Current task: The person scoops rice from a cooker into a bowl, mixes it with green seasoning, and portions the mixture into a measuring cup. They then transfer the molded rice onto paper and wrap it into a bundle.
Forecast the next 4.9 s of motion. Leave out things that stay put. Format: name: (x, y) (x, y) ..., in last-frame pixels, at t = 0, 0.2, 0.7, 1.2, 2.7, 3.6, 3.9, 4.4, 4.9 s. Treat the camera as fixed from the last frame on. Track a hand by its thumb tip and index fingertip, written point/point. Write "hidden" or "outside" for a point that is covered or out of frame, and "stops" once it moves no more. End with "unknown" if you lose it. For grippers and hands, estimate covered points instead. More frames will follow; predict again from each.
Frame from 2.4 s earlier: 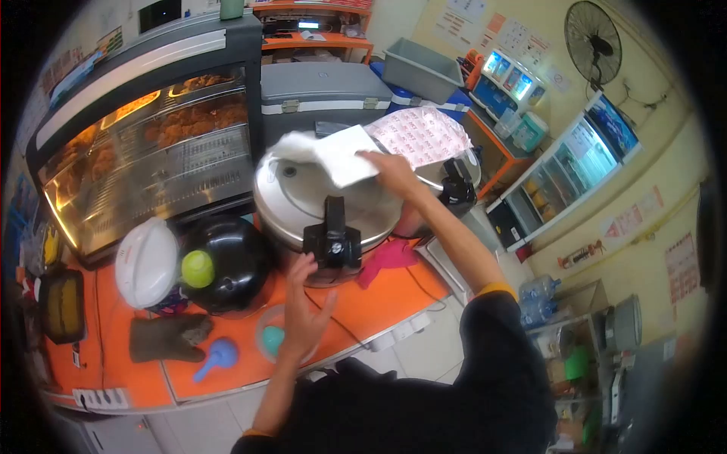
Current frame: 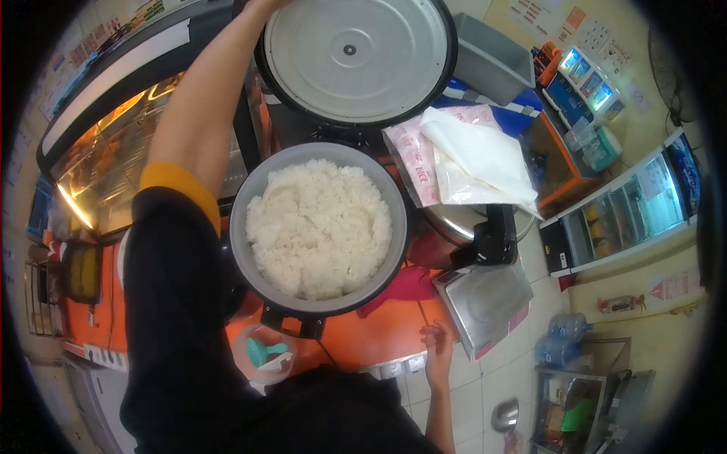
blue plastic scoop: (207, 351) (207, 351) (207, 351) (207, 351) (298, 215) (314, 255) (302, 231) (311, 261) (309, 256)
left hand: outside outside outside (125, 367)/(127, 359) (249, 368)/(230, 337) (282, 333)/(258, 301) (279, 333)/(257, 302) (280, 332)/(258, 298) (276, 336)/(254, 300)
right hand: (429, 334)/(436, 319) (439, 337)/(446, 324) (385, 347)/(390, 329) (331, 368)/(327, 359) (293, 254)/(303, 235) (317, 273)/(320, 255) (315, 244)/(293, 226) (316, 281)/(317, 261) (305, 265)/(303, 248)

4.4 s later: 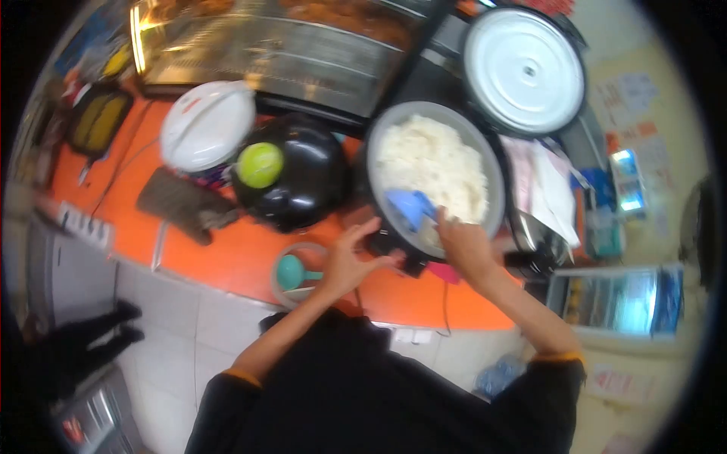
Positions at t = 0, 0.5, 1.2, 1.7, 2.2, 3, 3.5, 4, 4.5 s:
blue plastic scoop: (409, 207) (415, 201) (416, 204) (415, 211) (416, 209) (415, 214) (432, 213) (391, 283) (362, 277)
left hand: (393, 259)/(377, 218) (388, 262)/(376, 218) (390, 259)/(378, 216) (392, 258)/(377, 215) (392, 259)/(378, 217) (390, 256)/(378, 218) (380, 264)/(366, 225) (316, 287)/(316, 261) (300, 303)/(307, 292)
right hand: (440, 226)/(447, 210) (438, 209)/(441, 193) (457, 211)/(449, 185) (437, 228)/(446, 226) (452, 218)/(448, 211) (445, 228)/(449, 219) (469, 223)/(460, 218) (424, 306)/(411, 298) (380, 308)/(378, 296)

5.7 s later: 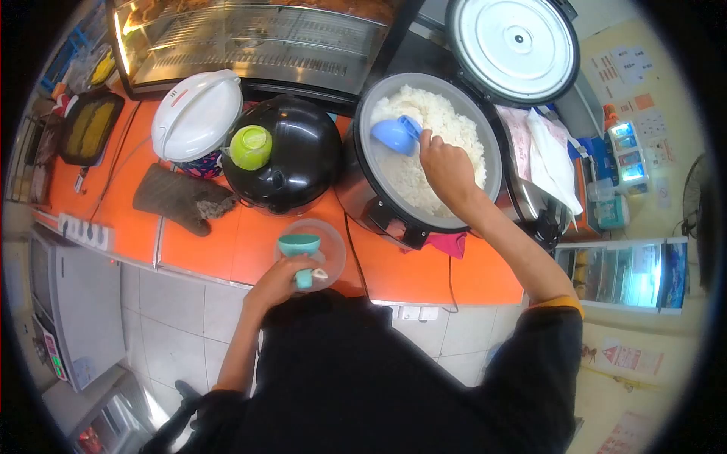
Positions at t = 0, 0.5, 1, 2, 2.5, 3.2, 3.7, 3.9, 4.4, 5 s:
blue plastic scoop: (398, 134) (413, 173) (421, 180) (411, 184) (370, 237) (310, 255) (463, 161) (459, 170) stops
teal measuring scoop: (300, 246) (253, 246) (279, 231) (261, 244) (232, 258) (231, 273) (310, 242) (302, 239) (283, 291) (228, 244)
white rice paddle: (318, 272) (252, 234) (328, 214) (299, 247) (230, 269) (179, 309) (322, 307) (337, 296) (314, 345) (198, 277)
left hand: (311, 282)/(320, 269) (274, 274)/(275, 264) (292, 264)/(294, 255) (278, 269)/(279, 262) (252, 279)/(253, 273) (256, 299)/(257, 289) (321, 288)/(332, 279) (317, 281)/(328, 269) (337, 317)/(345, 305) (199, 334)/(192, 312)
right hand: (434, 149)/(434, 134) (442, 181)/(441, 175) (460, 184)/(455, 171) (454, 190)/(447, 185) (401, 262)/(391, 257) (324, 265)/(320, 246) (464, 212)/(478, 183) (468, 223)/(484, 199) (342, 278)/(322, 285) (236, 253)/(249, 237)

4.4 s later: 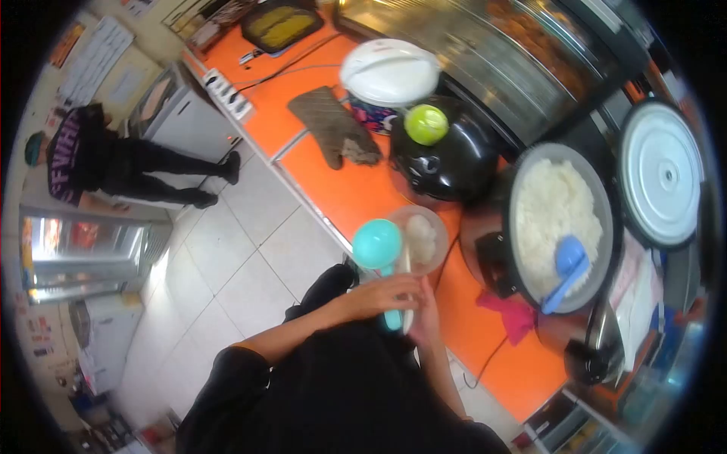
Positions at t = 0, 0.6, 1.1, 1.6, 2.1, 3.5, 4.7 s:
teal measuring scoop: (377, 247) (377, 194) (365, 179) hidden hidden (366, 179) (366, 179)
white rice paddle: (407, 278) (383, 206) (379, 198) hidden hidden hidden (371, 208)
lime green knife: hidden outside outside outside outside (287, 59) (260, 115)
square container of green seasoning: hidden hidden hidden hidden outside outside (266, 23)
clear square lid with dark clips: hidden hidden hidden hidden outside outside (267, 22)
left hand: (399, 303)/(414, 299) (272, 230)/(283, 209) (244, 152)/(254, 146) (214, 63)/(218, 61) outside outside (267, 32)/(265, 15)
right hand: (426, 277)/(405, 272) (352, 199)/(372, 194) (330, 160)/(347, 155) outside outside (268, 50)/(282, 53) (244, 104)/(247, 109)

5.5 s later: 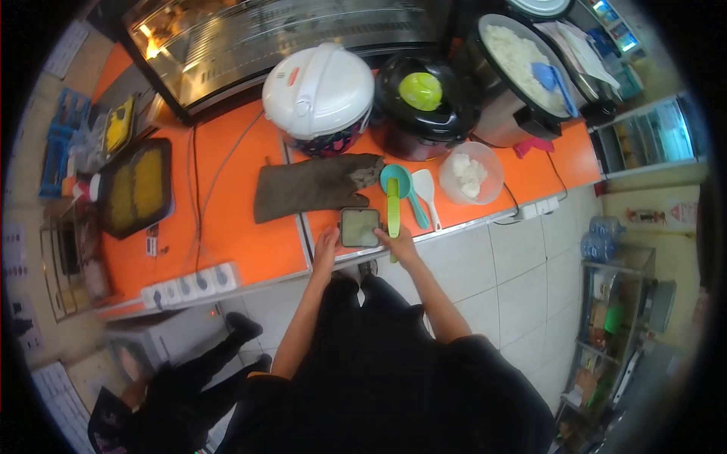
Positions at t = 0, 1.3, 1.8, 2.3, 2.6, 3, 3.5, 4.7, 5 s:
lime green knife: (393, 211) (378, 192) (378, 195) (379, 225) (372, 226) (374, 243) (457, 211) (370, 233) (375, 241)
clear square lid with dark clips: (360, 227) (365, 222) (352, 225) (246, 241) (251, 240) stops
left hand: (344, 231)/(332, 225) (346, 224)/(341, 230) (331, 234)/(331, 234) (260, 250)/(256, 250) (274, 250)/(267, 246) (313, 275)/(314, 272) (311, 303)/(317, 289) (350, 235)/(343, 224) (345, 237)/(340, 226)
right hand: (375, 228)/(383, 227) (381, 213)/(383, 201) (387, 215)/(388, 204) (405, 241)/(397, 227) (396, 244)/(390, 230) (390, 254)/(385, 246) (464, 226)/(457, 221) (394, 245)/(394, 241) (391, 245)/(391, 248)

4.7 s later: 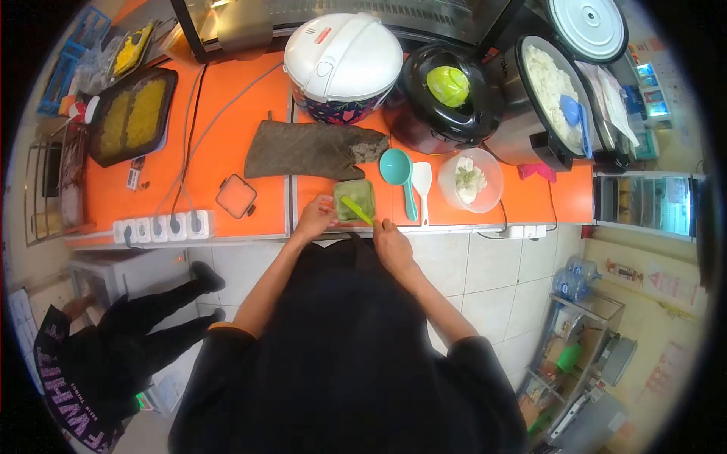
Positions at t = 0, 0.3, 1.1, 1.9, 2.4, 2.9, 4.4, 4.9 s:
lime green knife: (358, 211) (361, 220) (491, 204) (427, 192) (422, 180) stops
clear square lid with dark clips: (236, 196) (236, 196) (242, 196) (238, 200) (333, 197) (353, 198) stops
left hand: (337, 208)/(333, 197) (331, 210)/(329, 197) (254, 209)/(231, 174) (254, 210)/(224, 189) (306, 200)/(346, 195) (329, 205)/(327, 202) (338, 204)/(331, 197) (322, 211)/(312, 206)
right hand: (379, 230)/(380, 225) (376, 229)/(375, 232) (492, 226)/(496, 219) (432, 209)/(430, 201) (381, 198)/(374, 192) (380, 194)/(378, 197) (376, 195)/(381, 190) (627, 158)/(628, 156)

